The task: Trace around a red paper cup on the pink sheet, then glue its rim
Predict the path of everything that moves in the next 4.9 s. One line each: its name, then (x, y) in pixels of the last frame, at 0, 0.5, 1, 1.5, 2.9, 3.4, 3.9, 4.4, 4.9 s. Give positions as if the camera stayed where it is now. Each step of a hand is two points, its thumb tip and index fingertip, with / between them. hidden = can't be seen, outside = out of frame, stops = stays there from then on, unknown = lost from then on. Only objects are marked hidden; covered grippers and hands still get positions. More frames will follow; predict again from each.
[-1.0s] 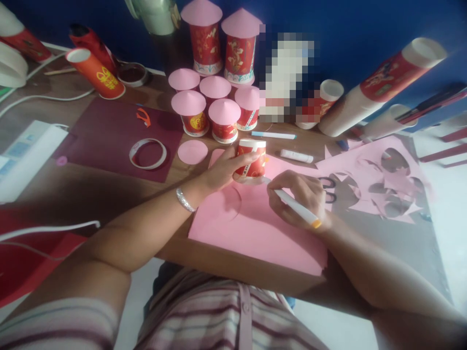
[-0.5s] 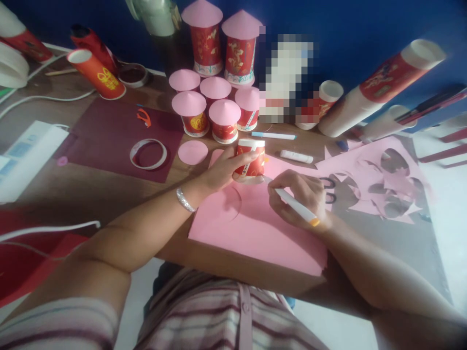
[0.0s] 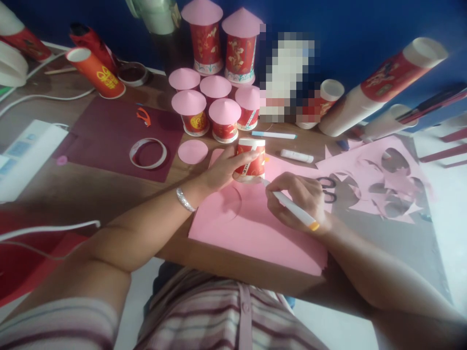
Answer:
right hand: (275, 189)/(271, 196) (273, 189)/(269, 196) (273, 189)/(269, 196) (270, 193)/(266, 199) (267, 199)/(269, 204) (269, 196)/(269, 202) (269, 191)/(268, 199) stops

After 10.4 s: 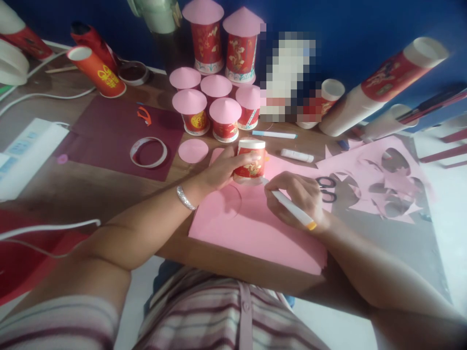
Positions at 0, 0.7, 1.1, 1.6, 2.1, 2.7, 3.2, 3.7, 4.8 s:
white marker with orange end: (292, 208) (292, 209) (290, 209) (289, 209) (288, 210) (284, 212) (286, 218) (283, 217) (286, 212)
left hand: (264, 154)/(260, 153) (263, 154)/(261, 155) (266, 153)/(260, 154) (265, 155)/(256, 153) (266, 154)/(260, 154) (265, 153)/(261, 155) (263, 150)/(263, 152) (264, 144)/(259, 148) (254, 141)/(259, 128)
right hand: (273, 188)/(268, 195) (273, 190)/(269, 196) (271, 191)/(266, 196) (269, 191)/(265, 196) (268, 191)/(265, 197) (265, 195)/(261, 200) (263, 203)/(263, 209) (261, 202)/(260, 208) (263, 199)/(262, 202)

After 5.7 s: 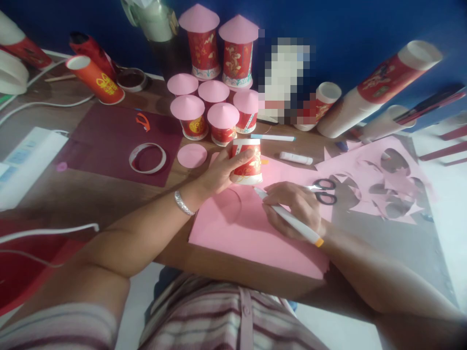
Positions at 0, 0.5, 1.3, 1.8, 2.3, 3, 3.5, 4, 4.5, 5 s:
red paper cup: (247, 161) (247, 161) (248, 160) (248, 162) (248, 162) (247, 157) (250, 160) (250, 161) (251, 163) (260, 187)
white marker with orange end: (290, 218) (290, 216) (291, 200) (293, 168) (277, 170) (291, 222) (284, 217) (282, 213) (291, 192) (310, 162)
left hand: (258, 147)/(255, 151) (258, 149)/(255, 149) (255, 148)/(256, 147) (249, 149)/(259, 145) (250, 150)/(260, 152) (248, 143)/(253, 140) (258, 148)/(257, 146) (259, 149)/(257, 150) (262, 159)/(259, 151) (255, 150)/(256, 139)
right hand: (265, 203)/(265, 207) (266, 198)/(265, 204) (279, 190)/(269, 185) (278, 167)/(277, 160) (273, 169)/(267, 165) (272, 203)/(262, 198) (266, 198)/(265, 204) (266, 195)/(266, 202) (274, 186)/(270, 184) (301, 150)/(299, 155)

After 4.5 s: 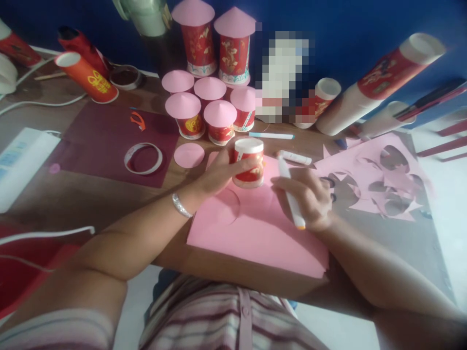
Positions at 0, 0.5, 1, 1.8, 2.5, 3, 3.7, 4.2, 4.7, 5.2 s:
red paper cup: (249, 162) (259, 187) (259, 187) (259, 187) (259, 187) (259, 187) (259, 187) (259, 187) (259, 187) (261, 175)
white marker with orange end: (290, 192) (313, 161) (305, 153) (290, 161) (270, 162) (280, 160) stops
white marker with teal end: (271, 135) (271, 135) (271, 135) (271, 135) (271, 135) (268, 137) (279, 158) (320, 134) (317, 133) (326, 135)
orange marker cap: (264, 162) (264, 162) (255, 154) (257, 158) (251, 160) (252, 159) hidden hidden hidden hidden
left hand: (260, 158)/(257, 150) (253, 150)/(255, 138) (258, 156)/(253, 154) (261, 159)/(257, 157) (252, 160)/(258, 159) (247, 153)/(254, 145) (254, 162)/(258, 152) (251, 163)/(254, 159) (247, 161)/(258, 160) (266, 188)/(269, 168)
right hand: (273, 186)/(269, 184) (300, 148)/(298, 153) (295, 148)/(298, 155) (281, 157)/(277, 161) (283, 148)/(278, 150) (277, 134)/(271, 134) (276, 158)/(280, 158) (322, 135)/(326, 137) (341, 121)/(318, 131) (331, 129)/(322, 138)

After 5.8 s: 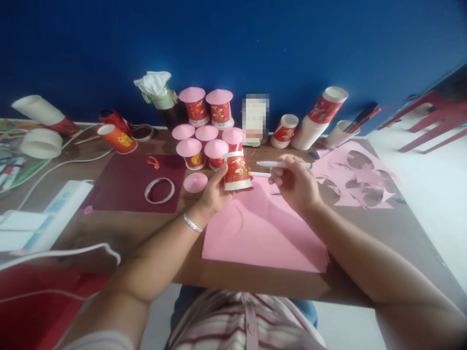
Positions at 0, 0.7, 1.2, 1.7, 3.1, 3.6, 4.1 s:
white marker with teal end: (285, 164) (270, 215) (274, 208) (275, 206) (278, 203) (277, 204) (273, 207)
left hand: (228, 159)/(243, 164) (236, 167)/(244, 166) (241, 169)/(247, 165) (242, 168)/(248, 167) (237, 166)/(245, 164) (238, 169)/(247, 166) (244, 171)/(249, 167)
right hand: (285, 156)/(283, 165) (254, 207)/(260, 209) (259, 199)/(258, 200) (260, 200)/(258, 199) (263, 195)/(259, 196) (261, 197)/(259, 196) (258, 197)/(256, 199)

